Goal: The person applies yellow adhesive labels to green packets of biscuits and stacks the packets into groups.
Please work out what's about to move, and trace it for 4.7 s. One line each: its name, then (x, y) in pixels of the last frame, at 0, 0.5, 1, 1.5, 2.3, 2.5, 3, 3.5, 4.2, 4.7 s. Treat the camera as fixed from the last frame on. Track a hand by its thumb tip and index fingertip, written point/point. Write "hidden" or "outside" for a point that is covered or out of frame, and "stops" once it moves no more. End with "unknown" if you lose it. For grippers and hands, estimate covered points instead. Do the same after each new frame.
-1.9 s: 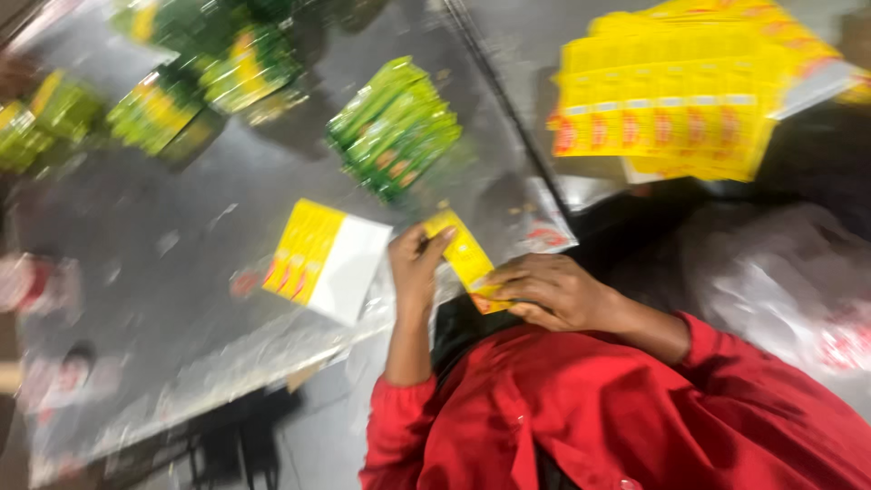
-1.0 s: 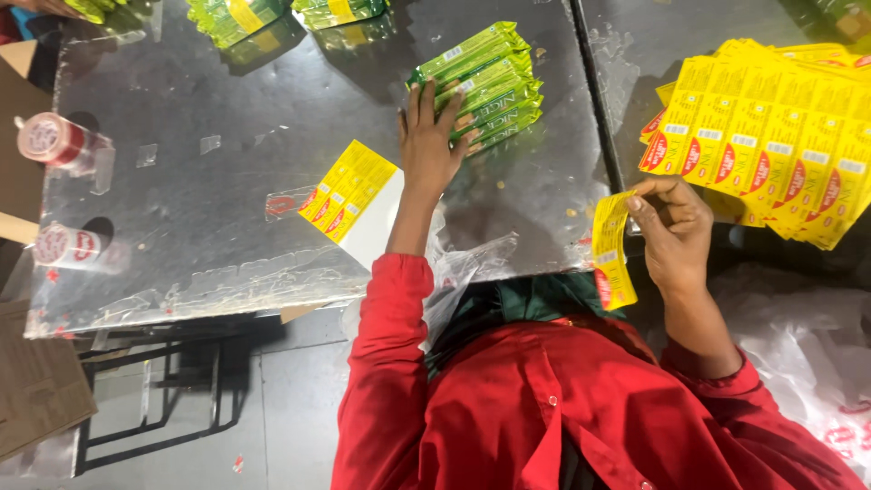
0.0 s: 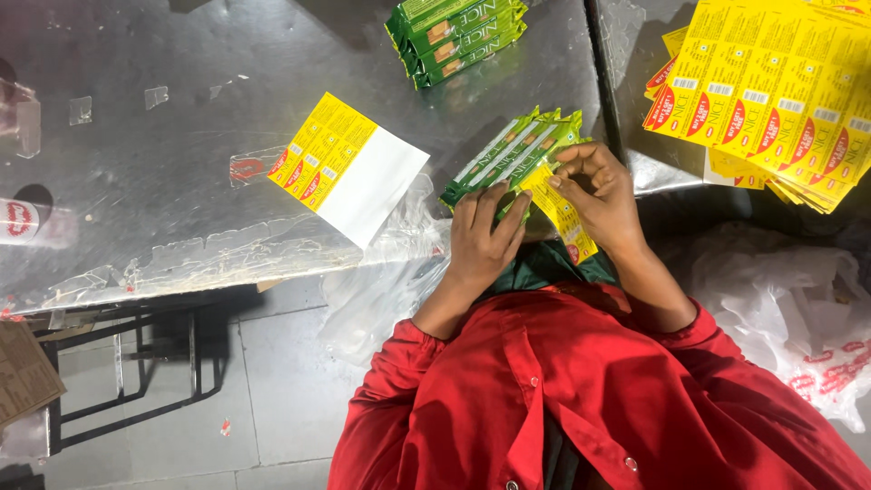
yellow adhesive label: (559, 214) (562, 215) (538, 176) (506, 162) (406, 220) (382, 228) (75, 40) stops
bundle of green biscuit packets: (514, 161) (513, 161) (524, 123) (502, 128) (406, 189) (374, 213) (77, 42) stops
white backing sheet with yellow labels: (348, 169) (348, 169) (348, 169) (348, 169) (348, 169) (348, 169) (360, 161) (363, 199) (483, 273) (486, 282)
yellow adhesive label: (338, 163) (338, 163) (338, 163) (338, 163) (338, 163) (338, 163) (338, 163) (363, 201) (452, 239) (462, 233)
yellow adhesive label: (321, 151) (321, 151) (321, 151) (321, 151) (321, 151) (321, 151) (321, 151) (347, 186) hidden hidden
left hand: (520, 225)/(526, 192) (519, 226)/(524, 185) (498, 170)/(501, 104) (487, 175)/(449, 96) (449, 211)/(396, 185) (413, 226)/(374, 209) (251, 152)/(253, 114) (333, 265)/(355, 260) (464, 257)/(455, 244) (474, 250)/(460, 242)
right hand: (551, 180)/(560, 160) (547, 177)/(560, 152) (551, 177)/(566, 146) (544, 175)/(558, 140) (440, 229)/(464, 144) (436, 238)/(443, 162) (403, 238)/(388, 187) (407, 246)/(390, 234) (460, 258)/(455, 234) (474, 245)/(471, 225)

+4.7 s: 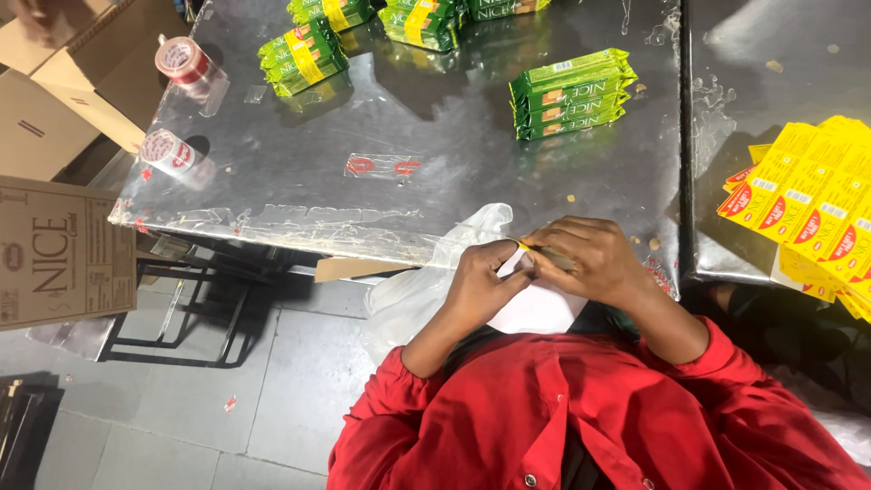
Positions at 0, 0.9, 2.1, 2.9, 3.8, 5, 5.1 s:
white backing sheet with yellow labels: (536, 297) (425, 208) (388, 178) stops
yellow adhesive label: (525, 248) (736, 145) (608, 242) (595, 270) (676, 256) (630, 279) (625, 277)
bundle of green biscuit packets: (570, 94) (570, 94) (570, 94) (570, 94) (589, 96) (587, 207) (593, 211)
yellow adhesive label: hidden (407, 171) (373, 159) stops
left hand: (531, 269)/(520, 260) (403, 214)/(386, 201) (577, 228)/(582, 213) (580, 246)/(576, 215) (582, 124)/(579, 70) (577, 261)/(574, 218) (579, 266)/(581, 224)
right hand: (533, 259)/(535, 240) (766, 150)/(758, 158) (611, 236)/(613, 213) (621, 235)/(623, 214) (694, 225)/(695, 227) (621, 243)/(621, 249) (614, 240)/(615, 248)

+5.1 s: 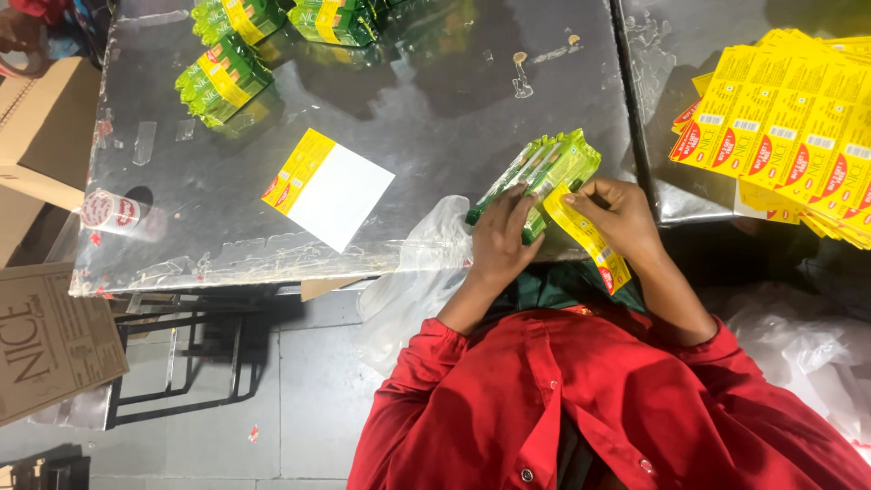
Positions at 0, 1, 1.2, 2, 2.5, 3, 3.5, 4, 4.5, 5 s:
white backing sheet with yellow labels: (328, 189) (328, 189) (328, 189) (328, 189) (328, 189) (328, 189) (328, 189) (327, 191) (512, 206) (465, 225)
yellow adhesive label: (587, 238) (575, 227) (560, 211) (536, 181) (482, 178) (432, 206) (203, 76) (215, 76) stops
bundle of green biscuit packets: (539, 180) (536, 176) (544, 165) (531, 151) (482, 156) (427, 195) (208, 77) stops
yellow adhesive label: (305, 176) (305, 176) (305, 176) (305, 176) (305, 176) (305, 176) (305, 176) (303, 175) (494, 180) (433, 213)
left hand: (541, 234)/(532, 193) (539, 228)/(535, 187) (534, 219)/(532, 165) (520, 197)/(482, 122) (492, 200)/(428, 162) (442, 225)/(409, 204) (290, 109)/(242, 116) (380, 201)/(371, 171) (529, 265)/(510, 212) (460, 232)/(457, 220)
right hand: (570, 199)/(573, 206) (556, 193)/(581, 177) (559, 196)/(569, 176) (562, 186)/(568, 165) (507, 209)/(522, 163) (492, 239)/(491, 197) (493, 268)/(489, 228) (492, 255)/(488, 216) (555, 184)/(554, 169) (527, 191)/(552, 128)

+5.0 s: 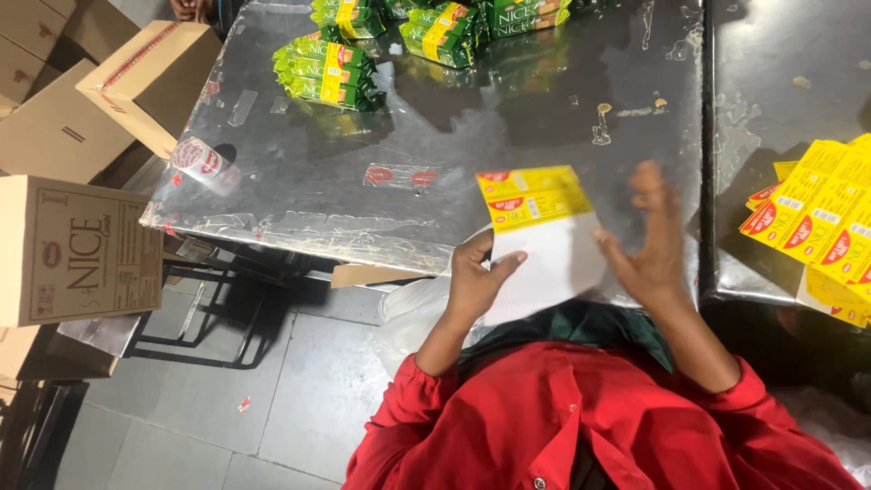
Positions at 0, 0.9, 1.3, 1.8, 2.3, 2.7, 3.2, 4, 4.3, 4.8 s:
white backing sheet with yellow labels: (542, 242) (541, 311) (539, 313) (516, 243) (418, 218) (402, 205) stops
yellow adhesive label: (539, 208) (541, 251) (536, 252) (658, 188) (772, 204) (726, 156) (536, 191) (606, 143) (595, 123) (578, 126)
tall stack of labelled green biscuit packets: hidden hidden hidden hidden outside outside outside outside (704, 1) (497, 27)
left hand: (523, 258)/(522, 246) (542, 298)/(538, 271) (538, 298)/(529, 272) (480, 254)/(466, 232) (411, 217)/(379, 189) (596, 263)/(593, 224) (456, 208)/(452, 199) (553, 173)/(552, 165) (558, 176)/(558, 167) (549, 177)/(548, 169)
right hand: (599, 233)/(639, 179) (550, 279)/(555, 263) (548, 272)/(548, 257) (736, 187)/(733, 193) (784, 232)/(792, 231) (594, 257)/(613, 235) outside outside (759, 2)/(743, 16) (534, 53)/(534, 54)

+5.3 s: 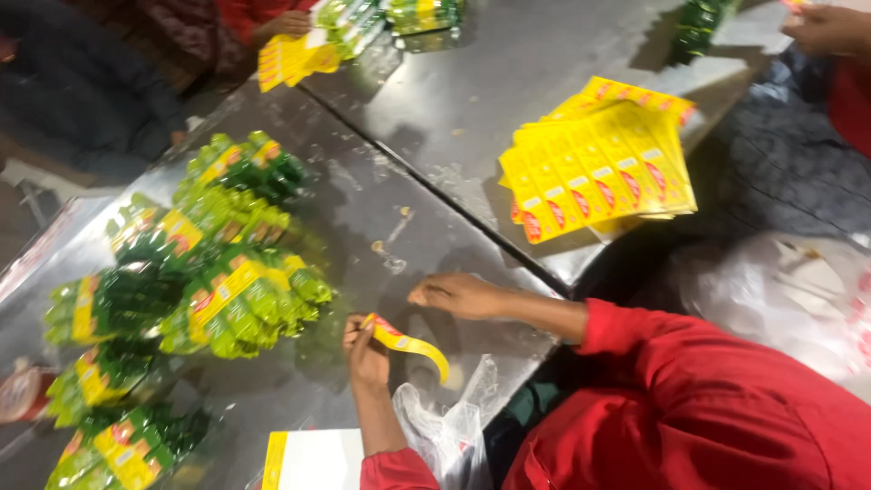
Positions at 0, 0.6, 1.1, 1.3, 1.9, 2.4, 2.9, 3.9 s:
yellow adhesive label: (410, 346) (384, 336) (451, 380) (466, 362) (475, 356) (474, 350) (483, 331) (497, 344)
bundle of green biscuit packets with yellow label: hidden hidden hidden hidden (460, 97) (460, 97) (460, 97) (353, 244)
left hand: (372, 324)/(366, 322) (350, 347)/(341, 339) (424, 364)/(424, 353) (434, 355)/(435, 344) (437, 348)/(435, 338) (435, 347)/(435, 336) (447, 328)/(445, 321) (453, 336)/(454, 329)
right hand: (424, 297)/(414, 297) (521, 360)/(504, 328) (521, 356)/(511, 327) (524, 356)/(510, 324) (525, 355)/(511, 323) (524, 351)/(512, 319) (474, 263)/(465, 242) (384, 292)/(348, 261)

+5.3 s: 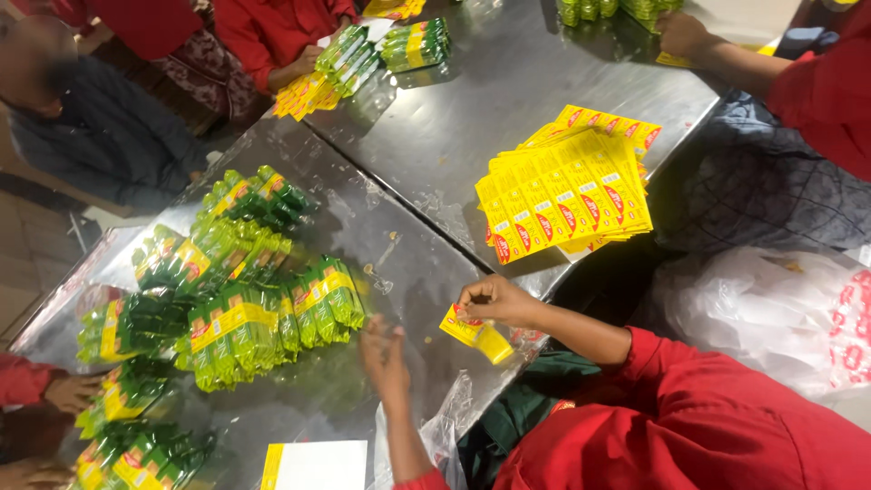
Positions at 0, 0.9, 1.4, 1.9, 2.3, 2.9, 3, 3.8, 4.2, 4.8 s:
yellow adhesive label: (476, 335) (430, 350) (377, 320) (370, 323) (356, 291) (364, 273) stops
bundle of green biscuit packets with yellow label: (324, 302) (293, 304) (283, 298) stops
left hand: (398, 331)/(378, 320) (341, 312)/(304, 305) (335, 309)/(301, 300) (325, 304)/(338, 302) (326, 300)/(345, 298) (372, 306)/(363, 297) (373, 307)/(368, 300) (365, 309)/(362, 307) (357, 307)/(349, 304) (337, 305)/(333, 300)
right hand: (462, 315)/(463, 318) (415, 310)/(408, 323) (359, 283)/(358, 296) (352, 269)/(356, 282) (356, 258)/(352, 259) (368, 239)/(365, 239) (368, 238)/(363, 237) (371, 241)/(370, 240) (370, 245)/(372, 237) (384, 219)/(386, 213)

